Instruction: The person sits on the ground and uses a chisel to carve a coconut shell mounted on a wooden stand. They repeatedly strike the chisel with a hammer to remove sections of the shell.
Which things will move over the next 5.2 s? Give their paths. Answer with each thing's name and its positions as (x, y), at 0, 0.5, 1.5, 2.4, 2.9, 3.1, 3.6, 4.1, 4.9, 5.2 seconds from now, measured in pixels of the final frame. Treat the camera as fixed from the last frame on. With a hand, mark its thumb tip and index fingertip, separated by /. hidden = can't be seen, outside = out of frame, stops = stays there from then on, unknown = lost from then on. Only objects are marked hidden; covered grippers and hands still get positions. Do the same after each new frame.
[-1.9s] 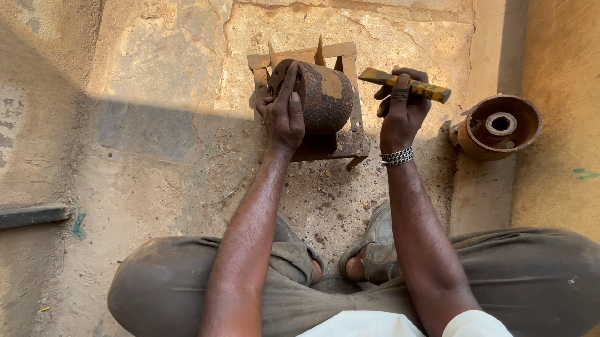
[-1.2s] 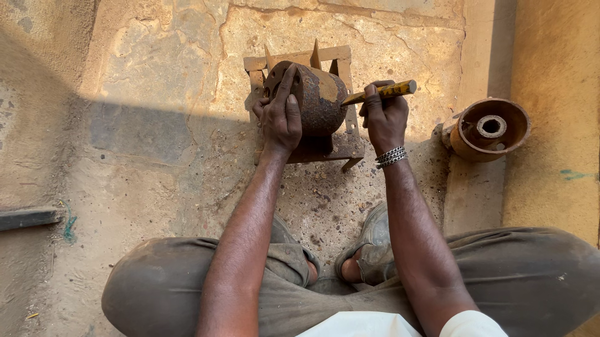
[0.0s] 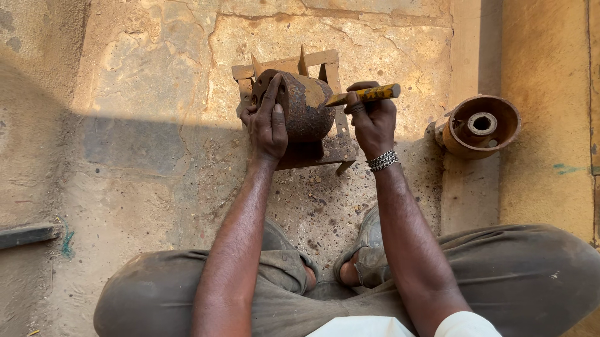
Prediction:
yellow metal chisel: (363, 95) (343, 102) (364, 95) (381, 87) (365, 100) (353, 104) (355, 92) (344, 104) (337, 112) (340, 108)
left hand: (277, 104)/(275, 75) (276, 104)/(273, 76) (276, 104)/(272, 76) (275, 105)/(271, 77) (277, 102)/(273, 74) (280, 102)/(273, 72) (285, 97)/(263, 70) (280, 101)/(269, 72) (282, 93)/(264, 67) (281, 93)/(263, 68)
right hand: (348, 90)/(349, 87) (328, 99)/(332, 96) (348, 89)/(349, 84) (372, 82)/(366, 80) (350, 91)/(349, 91) (336, 96)/(337, 98) (343, 90)/(338, 98) (329, 102)/(330, 102) (323, 106)/(325, 109) (326, 103)/(327, 107)

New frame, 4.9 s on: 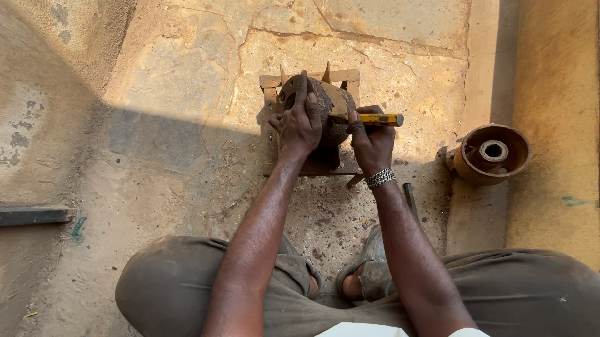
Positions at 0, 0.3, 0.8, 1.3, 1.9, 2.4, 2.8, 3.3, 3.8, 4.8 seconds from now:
yellow metal chisel: (367, 119) (369, 115) (369, 106) (377, 108) (381, 115) (375, 123) (367, 111) (376, 104) (381, 105) (373, 108)
rusty cylinder with holed end: (317, 110) (316, 111) (315, 116) (314, 121) stops
left hand: (315, 97)/(299, 71) (314, 97)/(298, 72) (314, 98)/(296, 77) (310, 100)/(291, 82) (316, 99)/(290, 80) (316, 101)/(289, 81) (315, 100)/(289, 80) (315, 104)/(290, 85) (317, 101)/(291, 81) (318, 105)/(296, 81)
right hand: (354, 112)/(355, 115) (357, 109)/(356, 114) (357, 104)/(357, 102) (365, 103)/(367, 103) (378, 105)/(375, 109) (373, 111)/(376, 113) (364, 106)/(381, 97) (374, 101)/(391, 94) (377, 103)/(392, 98) (364, 107)/(376, 99)

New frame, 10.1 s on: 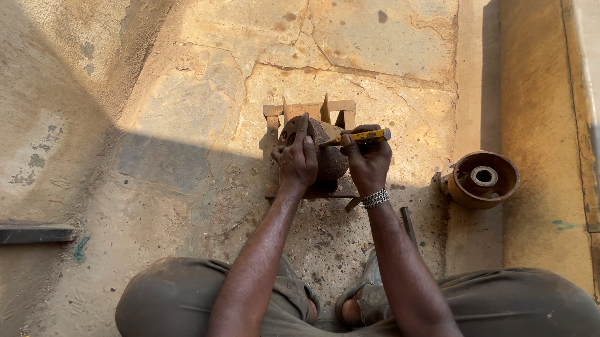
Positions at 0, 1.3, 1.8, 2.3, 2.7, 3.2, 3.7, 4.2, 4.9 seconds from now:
yellow metal chisel: (355, 139) (371, 131) (374, 131) (360, 135) (372, 130) (361, 130) (361, 129) (372, 124) (359, 126)
right hand: (345, 136)/(353, 131) (362, 130)/(370, 123) (359, 127)/(367, 120) (344, 133)/(351, 127) (363, 127)/(373, 125) (354, 135)/(400, 108) (365, 132)/(396, 103) (369, 125)/(412, 108) (353, 126)/(386, 102)

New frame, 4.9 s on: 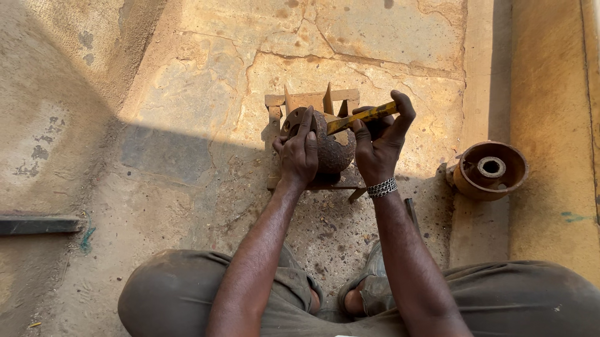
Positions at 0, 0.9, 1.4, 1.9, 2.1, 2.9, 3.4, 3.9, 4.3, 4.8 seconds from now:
yellow metal chisel: (363, 117) (369, 104) (372, 102) (374, 98) (367, 100) (368, 114) (366, 118) (359, 121) (380, 121) (374, 120)
right hand: (357, 118)/(390, 92) (367, 102)/(409, 87) (369, 100)/(415, 76) (368, 98)/(415, 72) (358, 101)/(398, 68) (360, 118)/(396, 94) (357, 120)/(392, 96) (356, 125)/(389, 99) (373, 120)/(422, 108) (368, 117)/(411, 103)

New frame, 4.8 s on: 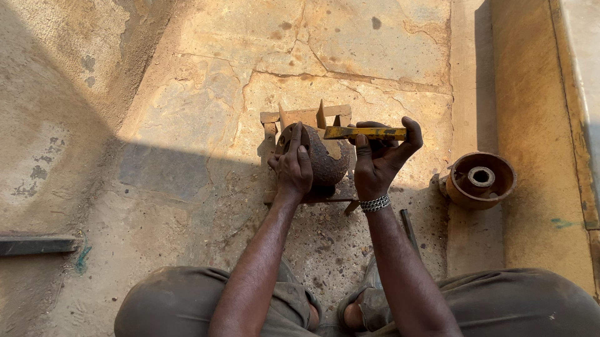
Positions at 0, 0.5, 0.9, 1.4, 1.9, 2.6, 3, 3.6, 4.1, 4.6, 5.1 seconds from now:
yellow metal chisel: (366, 133) (364, 135) (346, 127) (365, 149) (379, 144) (367, 147) (368, 147) (370, 145) (353, 147) (370, 141) (378, 138)
left hand: (303, 144)/(296, 120) (302, 146)/(296, 122) (302, 146)/(295, 122) (314, 138)/(290, 119) (303, 132)/(282, 120) (305, 133)/(284, 119) (306, 134)/(285, 119) (306, 134)/(282, 117) (311, 136)/(286, 115) stops
right hand: (360, 131)/(399, 117) (358, 134)/(393, 120) (340, 131)/(365, 103) (362, 150)/(405, 128) (369, 146)/(404, 139) (366, 145)/(398, 136) (362, 147)/(389, 131) (363, 142)/(391, 125) (352, 146)/(382, 130) (369, 140)/(403, 132) (369, 139)/(401, 126)

